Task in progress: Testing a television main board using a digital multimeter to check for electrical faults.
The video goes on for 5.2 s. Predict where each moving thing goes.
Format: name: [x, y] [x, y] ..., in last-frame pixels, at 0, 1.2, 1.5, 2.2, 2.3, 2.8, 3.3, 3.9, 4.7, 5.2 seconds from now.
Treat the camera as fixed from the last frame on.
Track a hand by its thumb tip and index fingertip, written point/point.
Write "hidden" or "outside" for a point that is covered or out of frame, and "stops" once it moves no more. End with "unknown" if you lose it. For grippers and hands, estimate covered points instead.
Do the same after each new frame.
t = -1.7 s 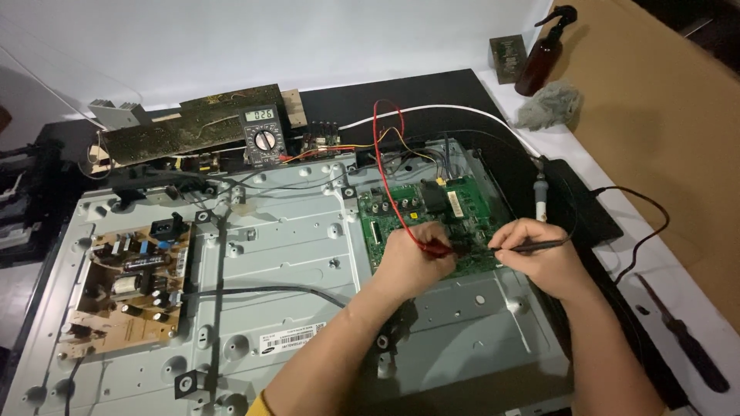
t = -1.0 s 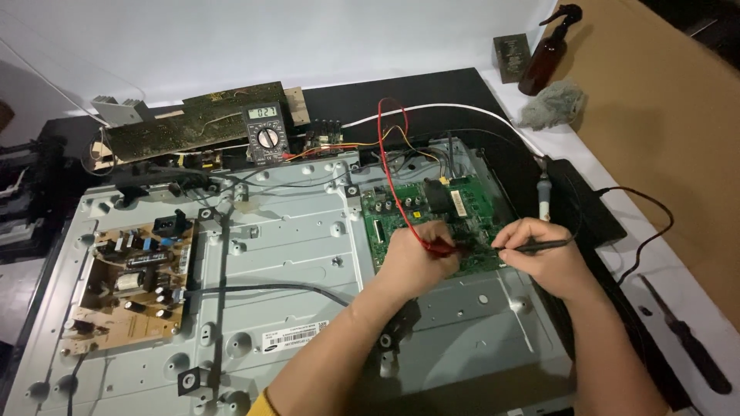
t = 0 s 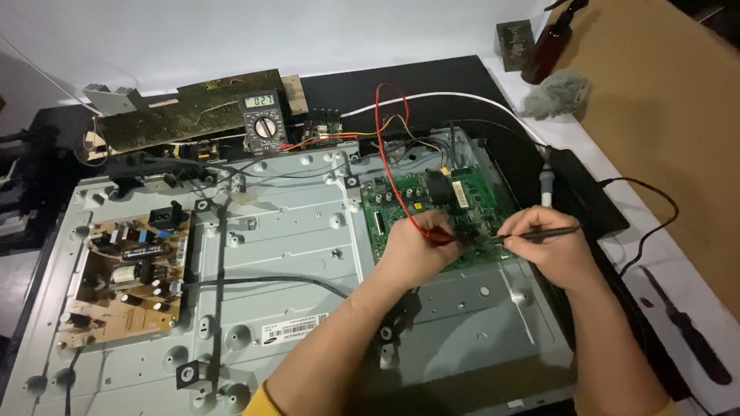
left hand: [451, 248]/[447, 243] [451, 246]/[448, 244] [456, 249]/[452, 241] [456, 252]/[456, 248] [457, 253]/[455, 248] [457, 253]/[453, 248] [455, 252]/[452, 247] [457, 251]/[455, 249] [466, 253]/[460, 246] [469, 254]/[461, 246]
right hand: [502, 242]/[514, 241] [498, 247]/[506, 248] [504, 244]/[510, 243] [505, 250]/[514, 249] [504, 250]/[513, 250] [503, 252]/[512, 252] [505, 250]/[512, 250] [507, 250]/[516, 249] [512, 248]/[518, 248] [517, 248]/[521, 248]

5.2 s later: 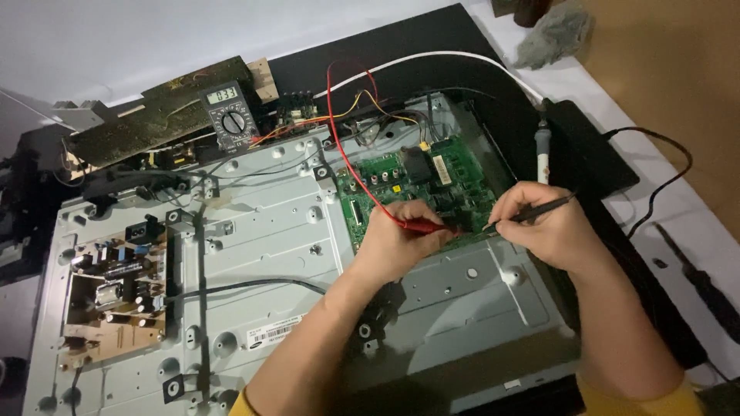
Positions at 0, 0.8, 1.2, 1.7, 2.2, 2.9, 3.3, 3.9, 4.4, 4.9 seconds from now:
red multimeter probe: [423, 228] [423, 228] [423, 228] [418, 224] [421, 227] [414, 218] [429, 200] [450, 212] stops
black multimeter probe: [532, 213] [528, 213] [527, 214] [528, 210] [524, 212] [546, 197] [545, 190] [533, 193] stops
left hand: [447, 239]/[439, 230] [445, 239]/[443, 230] [445, 240]/[442, 230] [438, 236]/[434, 226] [445, 237]/[439, 228] [439, 234]/[432, 224] [452, 215]/[447, 205] [465, 231]/[463, 218] [466, 226]/[466, 213] [468, 224]/[464, 213]
right hand: [501, 225]/[505, 225] [497, 224]/[502, 224] [496, 225]/[503, 226] [496, 219]/[502, 219] [495, 222]/[500, 219] [508, 215]/[515, 207] [512, 207]/[519, 201] [504, 209]/[513, 200] stops

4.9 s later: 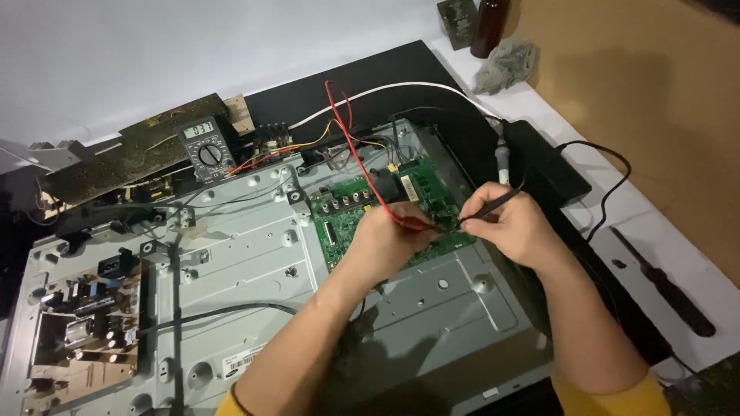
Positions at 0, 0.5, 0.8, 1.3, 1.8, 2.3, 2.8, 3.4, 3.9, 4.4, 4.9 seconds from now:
left hand: [432, 237]/[428, 227] [433, 235]/[433, 221] [435, 234]/[435, 222] [435, 234]/[437, 225] [427, 227]/[426, 216] [428, 228]/[428, 216] [434, 222]/[433, 211] [432, 221]/[433, 209] [434, 222]/[435, 212] [435, 224]/[435, 213] [429, 228]/[422, 216]
right hand: [468, 225]/[472, 215] [471, 225]/[478, 219] [470, 225]/[476, 219] [469, 223]/[471, 220] [467, 220]/[470, 214] [468, 214]/[476, 206] [474, 212]/[478, 205] [469, 210]/[472, 203] [468, 209]/[472, 206] [469, 216]/[471, 213] [472, 217]/[472, 212]

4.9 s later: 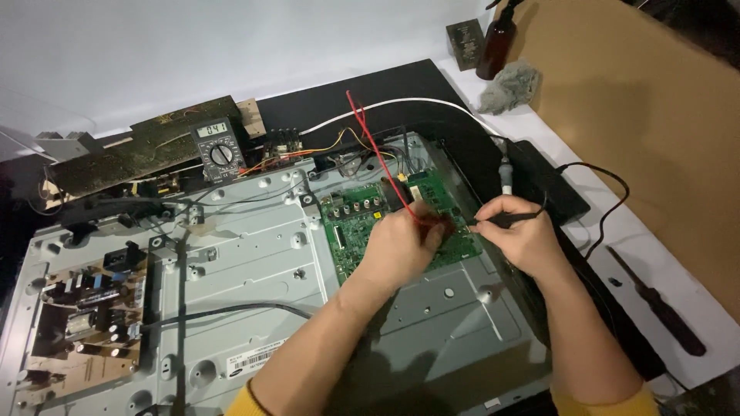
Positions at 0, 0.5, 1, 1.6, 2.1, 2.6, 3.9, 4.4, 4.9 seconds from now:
left hand: [439, 236]/[433, 224] [437, 228]/[431, 222] [434, 229]/[431, 224] [436, 230]/[433, 225] [436, 231]/[434, 224] [433, 222]/[429, 213] stops
right hand: [481, 228]/[481, 223] [483, 225]/[486, 216] [479, 221]/[484, 215] [480, 223]/[488, 218] [478, 224]/[484, 217] [478, 217]/[484, 211] [480, 214]/[484, 204] [474, 218]/[480, 211] [472, 219]/[478, 212]

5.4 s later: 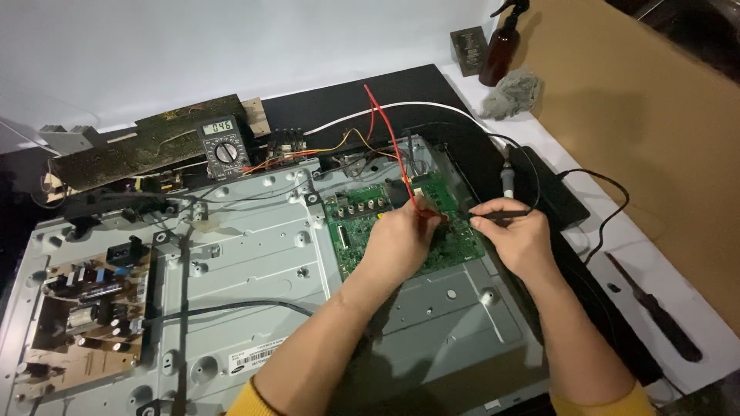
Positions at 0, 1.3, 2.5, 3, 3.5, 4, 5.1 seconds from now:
red multimeter probe: [430, 214] [420, 197] [422, 203] [421, 205] [413, 204] [418, 205] [430, 211]
black multimeter probe: [501, 215] [514, 203] [550, 159] [543, 174] [527, 187] [491, 196] [491, 203]
left hand: [436, 222]/[427, 215] [422, 202]/[417, 198] [422, 209]/[422, 200] [421, 209]/[424, 203] [420, 209]/[417, 204] [425, 210]/[422, 203] [442, 217]/[430, 213]
right hand: [475, 222]/[479, 213] [486, 210]/[487, 206] [527, 172]/[527, 164] [520, 192]/[524, 185] [495, 210]/[500, 202] [465, 205]/[468, 195] [467, 211]/[467, 204]

